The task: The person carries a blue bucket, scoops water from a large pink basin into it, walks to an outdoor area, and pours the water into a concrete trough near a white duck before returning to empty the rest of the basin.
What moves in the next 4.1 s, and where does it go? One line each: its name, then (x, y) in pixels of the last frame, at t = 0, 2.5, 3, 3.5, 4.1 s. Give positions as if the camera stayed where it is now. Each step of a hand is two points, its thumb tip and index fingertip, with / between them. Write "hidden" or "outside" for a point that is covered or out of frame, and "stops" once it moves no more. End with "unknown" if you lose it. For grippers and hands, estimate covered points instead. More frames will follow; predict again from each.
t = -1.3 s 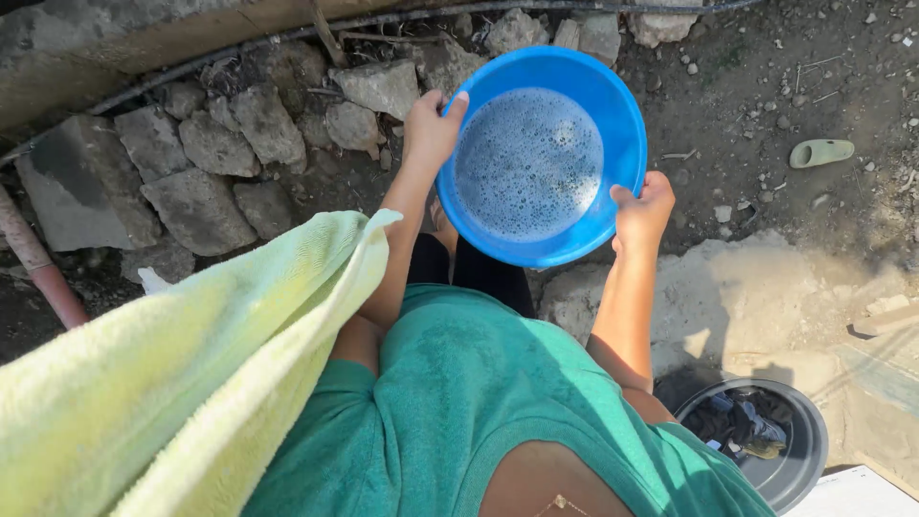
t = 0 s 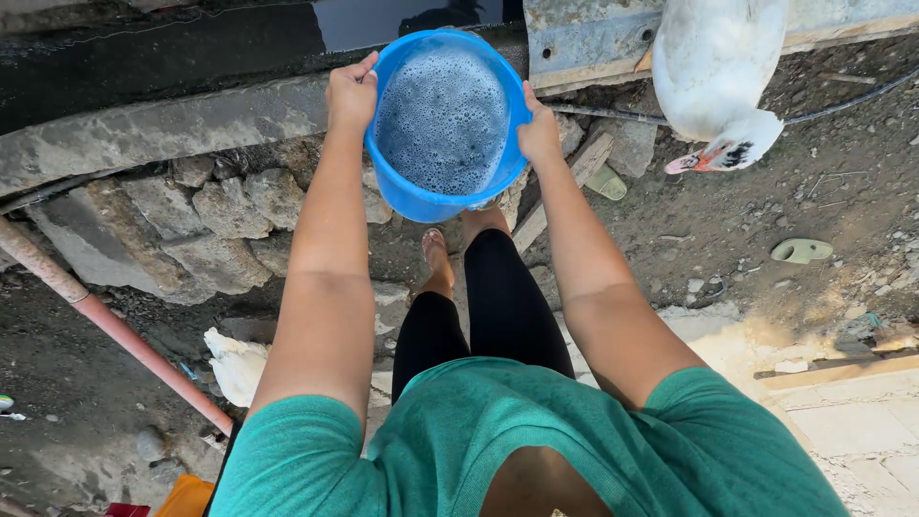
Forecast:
blue plastic bucket: (447, 125) (437, 97) (449, 89) (443, 113) (491, 237)
left hand: (372, 74)/(373, 54) outside/(428, 8) unknown
right hand: (527, 128)/(528, 80) (431, 32)/(451, 30) outside (442, 50)/(462, 44) (439, 273)/(449, 268)

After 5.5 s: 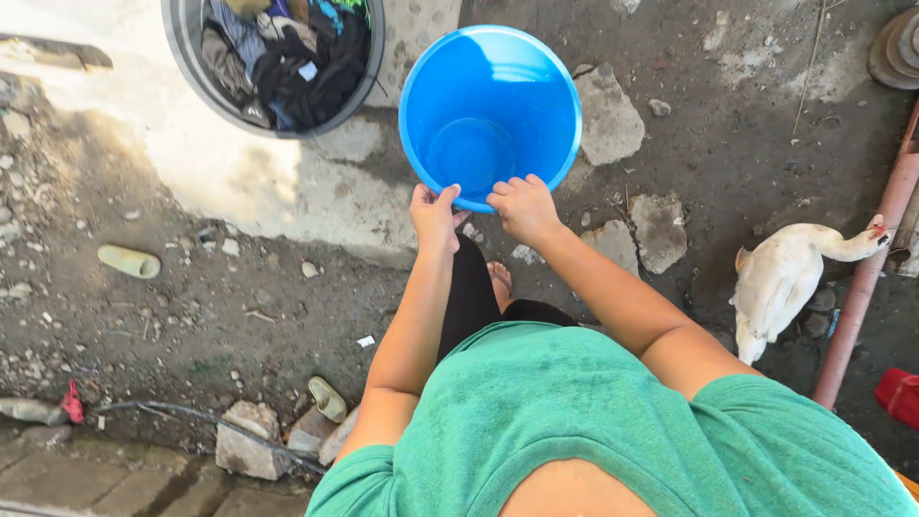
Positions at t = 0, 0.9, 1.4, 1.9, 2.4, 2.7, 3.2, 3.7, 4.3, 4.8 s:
blue plastic bucket: (490, 118) outside outside outside outside outside outside outside stops
left hand: (454, 187)/(441, 185) outside outside outside outside outside outside outside outside outside
right hand: (503, 210)/(495, 209) outside outside outside outside outside outside outside outside outside

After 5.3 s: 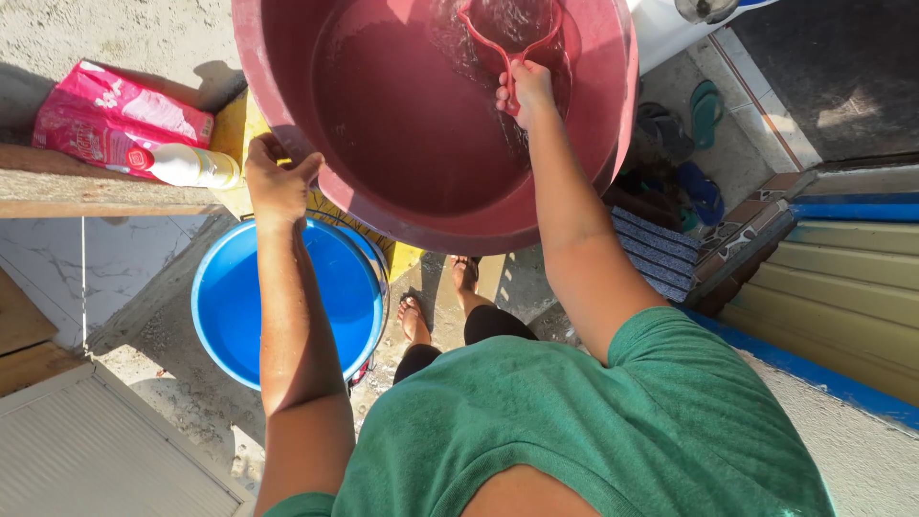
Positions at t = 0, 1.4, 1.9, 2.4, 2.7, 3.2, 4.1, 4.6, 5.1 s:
translucent red water dipper: (513, 26) (304, 265) (304, 270) (351, 215) (480, 148) (539, 114) (440, 39) (322, 194) (289, 305)
large pink basin: (434, 89) (497, 117) (487, 118) (478, 119) (449, 111) (435, 103) (438, 105) (443, 140) (443, 140)
left hand: (319, 159)/(290, 141) (280, 197)/(275, 190) unknown
right hand: (515, 65)/(510, 71) (410, 301)/(386, 259) (412, 305)/(389, 274) (429, 259)/(419, 219) (494, 170)/(489, 168) (500, 91)/(496, 91) (470, 85)/(458, 74) (410, 245)/(395, 189) (400, 331)/(374, 284)

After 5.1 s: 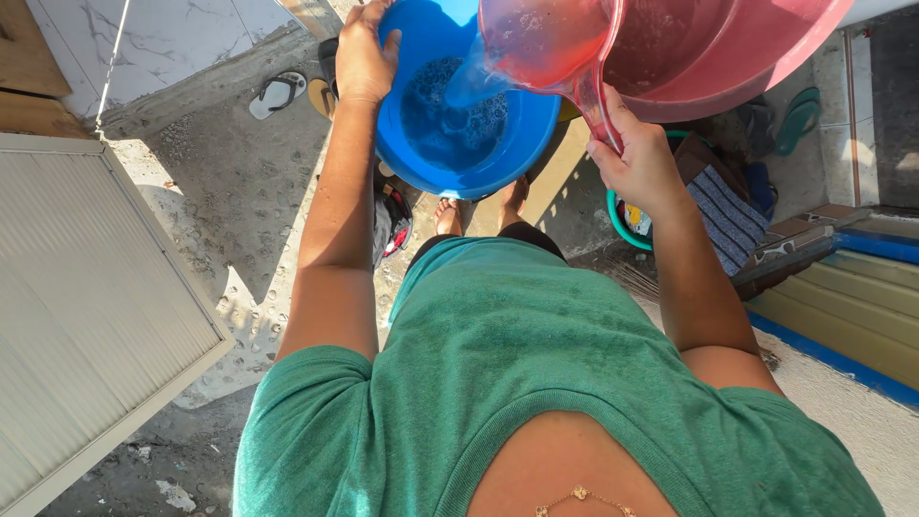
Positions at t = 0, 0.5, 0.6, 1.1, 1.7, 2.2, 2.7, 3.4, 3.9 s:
translucent red water dipper: (551, 37) (516, 28) (500, 28) outside outside outside outside outside outside
large pink basin: (689, 22) (689, 22) (689, 22) (689, 22) (689, 22) (689, 22) (689, 22) (689, 22) outside
left hand: (396, 32)/outside (385, 30)/outside (385, 30)/outside (387, 33)/outside (388, 41)/(398, 1) (385, 44)/outside (381, 45)/(393, 0) outside outside
right hand: (592, 143)/(600, 76) (578, 147)/(571, 97) (585, 140)/(564, 99) (543, 50)/outside outside outside outside outside (773, 46)/(790, 50)

